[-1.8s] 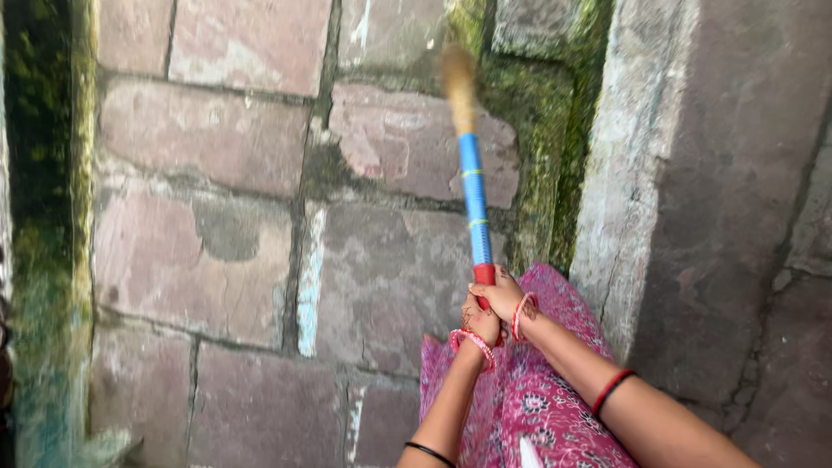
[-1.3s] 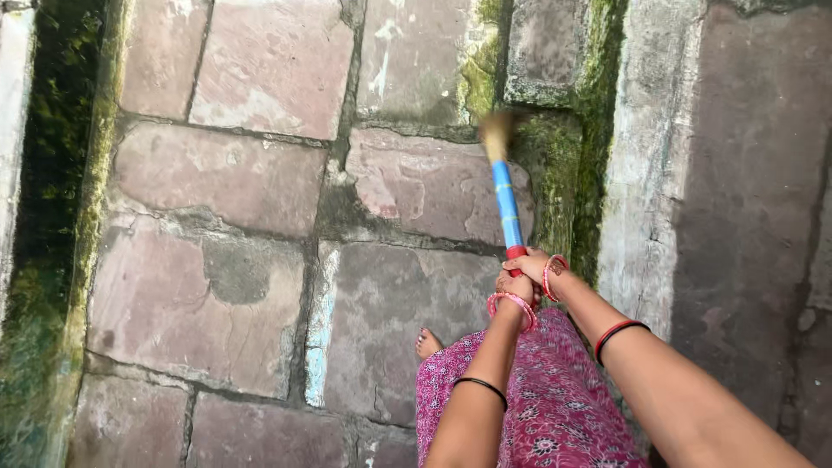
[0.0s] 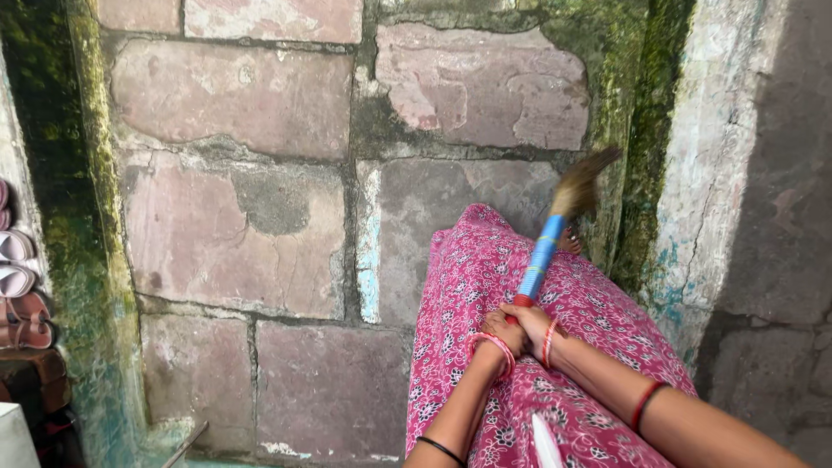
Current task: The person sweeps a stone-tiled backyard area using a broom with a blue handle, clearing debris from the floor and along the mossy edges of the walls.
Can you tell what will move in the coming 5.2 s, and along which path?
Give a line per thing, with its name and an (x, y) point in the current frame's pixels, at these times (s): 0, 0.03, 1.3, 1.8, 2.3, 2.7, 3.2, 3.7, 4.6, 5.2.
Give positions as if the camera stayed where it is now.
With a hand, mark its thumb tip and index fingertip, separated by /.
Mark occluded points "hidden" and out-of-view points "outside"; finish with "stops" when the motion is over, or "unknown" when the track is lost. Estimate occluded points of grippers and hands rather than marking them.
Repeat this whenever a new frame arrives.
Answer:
grass broom with blue handle: (553, 234) (538, 234) (470, 101) (550, 95) (601, 3) outside outside outside outside (496, 21)
left hand: (515, 320)/(508, 317) (511, 314)/(504, 311) (491, 247)/(479, 238) (553, 185)/(542, 181) (564, 152)/(555, 152) (528, 47)/(505, 51) (510, 87)/(503, 96) outside outside outside
right hand: (499, 303)/(500, 308) (494, 299)/(496, 304) (468, 231)/(475, 226) (521, 181)/(521, 187) (542, 122)/(543, 128) (494, 28)/(497, 33) (487, 65)/(491, 70) outside outside (589, 18)/(600, 18)

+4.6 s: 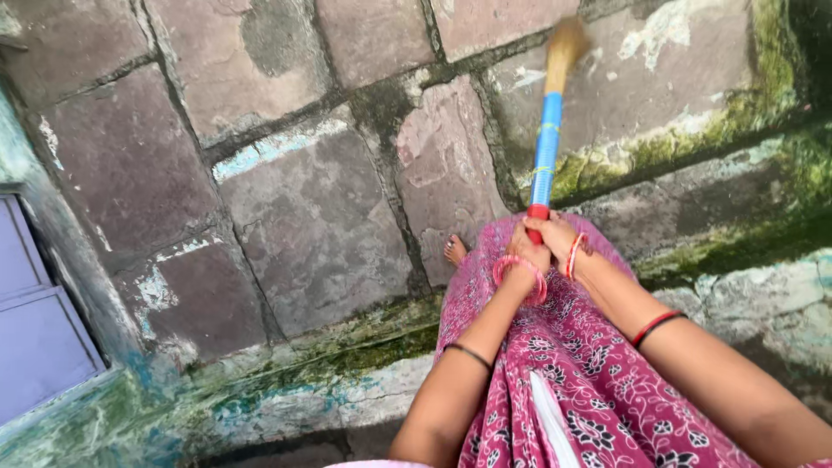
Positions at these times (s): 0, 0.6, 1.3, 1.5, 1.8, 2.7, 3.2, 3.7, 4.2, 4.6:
grass broom with blue handle: (550, 124) (445, 187) (406, 164) (468, 124) (453, 145) (451, 157) (450, 61) (459, 67) (381, 0) outside
left hand: (543, 241)/(531, 228) (498, 281)/(488, 267) (453, 240)/(448, 237) (470, 224)/(465, 212) (489, 279)/(477, 265) (484, 253)/(472, 240) (458, 198)/(441, 180) (464, 153)/(463, 159) (448, 107)/(437, 106) (496, 44)/(488, 47)
right hand: (526, 226)/(526, 225) (459, 257)/(465, 265) (418, 235)/(422, 241) (454, 209)/(458, 213) (467, 254)/(470, 255) (454, 239)/(459, 241) (436, 182)/(445, 185) (444, 152)/(445, 157) (412, 112)/(411, 116) (474, 43)/(467, 54)

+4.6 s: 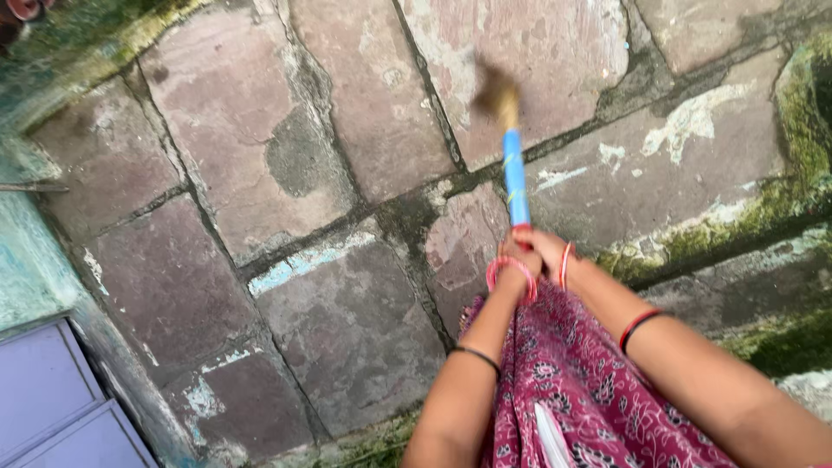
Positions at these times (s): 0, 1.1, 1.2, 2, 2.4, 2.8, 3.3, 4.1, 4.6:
grass broom with blue handle: (514, 156) (513, 135) (484, 170) (400, 134) (479, 88) (371, 78) outside outside outside
left hand: (539, 241)/(529, 237) (511, 262)/(508, 250) (530, 274)/(521, 264) (462, 227)/(454, 220) (472, 176)/(465, 162) (436, 169)/(422, 160) (526, 82)/(519, 77) (480, 45)/(475, 43) (361, 36)/(353, 39)
right hand: (514, 234)/(507, 239) (513, 259)/(509, 256) (504, 261)/(500, 261) (429, 235)/(431, 233) (475, 178)/(472, 184) (410, 173)/(415, 172) (512, 83)/(513, 90) (469, 37)/(468, 41) (330, 64)/(331, 68)

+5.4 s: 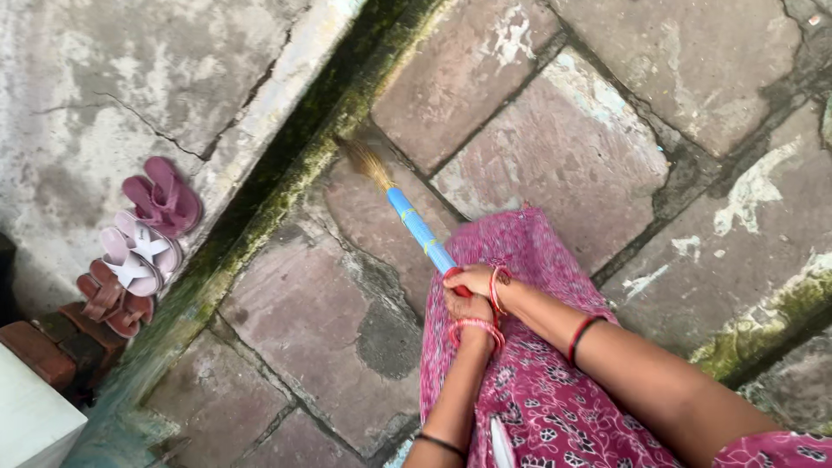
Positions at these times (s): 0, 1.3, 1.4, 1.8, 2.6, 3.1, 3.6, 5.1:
grass broom with blue handle: (407, 211) (561, 35) (524, 59) (488, 78) (504, 110) outside (594, 28) outside
left hand: (477, 283)/(465, 273) (595, 151)/(572, 136) (594, 176)/(565, 161) (571, 127)/(557, 123) (596, 186)/(577, 181) (561, 59)/(543, 46) (559, 125)/(551, 112) (453, 46)/(467, 28)
right hand: (453, 287)/(455, 291) (561, 146)/(563, 148) (557, 171)/(557, 170) (535, 136)/(539, 142) (566, 182)/(564, 182) (537, 49)/(544, 53) (543, 108)/(548, 117) (460, 17)/(465, 30)

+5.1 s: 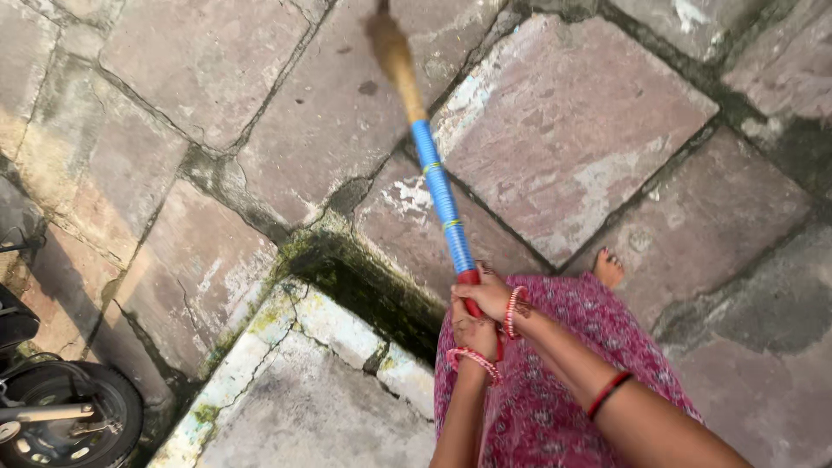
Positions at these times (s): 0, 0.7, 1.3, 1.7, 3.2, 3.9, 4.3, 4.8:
grass broom with blue handle: (430, 159) (376, 180) (415, 232) (524, 164) (713, 137) outside (724, 73) outside
left hand: (485, 294)/(463, 278) (439, 299)/(426, 287) (432, 350)/(425, 332) (510, 343)/(499, 320) (675, 249)/(680, 254) outside (710, 178)/(739, 197) (827, 118)/(829, 146)
right hand: (453, 286)/(460, 276) (411, 290)/(417, 286) (408, 333)/(415, 332) (480, 320)/(490, 310) (655, 238)/(654, 239) outside (706, 164)/(700, 155) outside

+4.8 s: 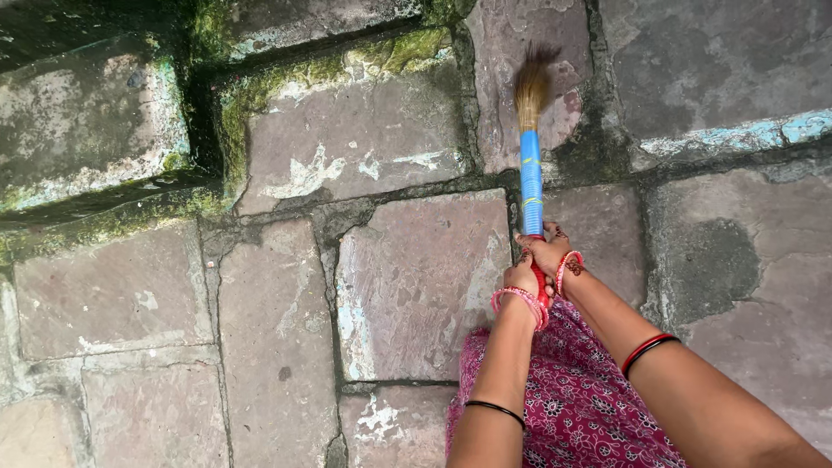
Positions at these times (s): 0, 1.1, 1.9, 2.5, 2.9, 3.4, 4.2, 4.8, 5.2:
grass broom with blue handle: (530, 153) (466, 69) (363, 18) outside (246, 40) outside (297, 6) outside (261, 4)
left hand: (524, 252)/(542, 270) (499, 153)/(525, 157) (402, 101)/(426, 106) (376, 63)/(397, 85) (320, 87)/(336, 71) (319, 20)/(332, 8) (367, 29)/(374, 10) outside (348, 18)/outside
right hand: (517, 240)/(534, 232) (491, 148)/(498, 136) (394, 91)/(405, 79) (370, 55)/(380, 49) (302, 76)/(298, 59) (310, 18)/(313, 0) (358, 30)/(343, 5) outside (331, 4)/outside

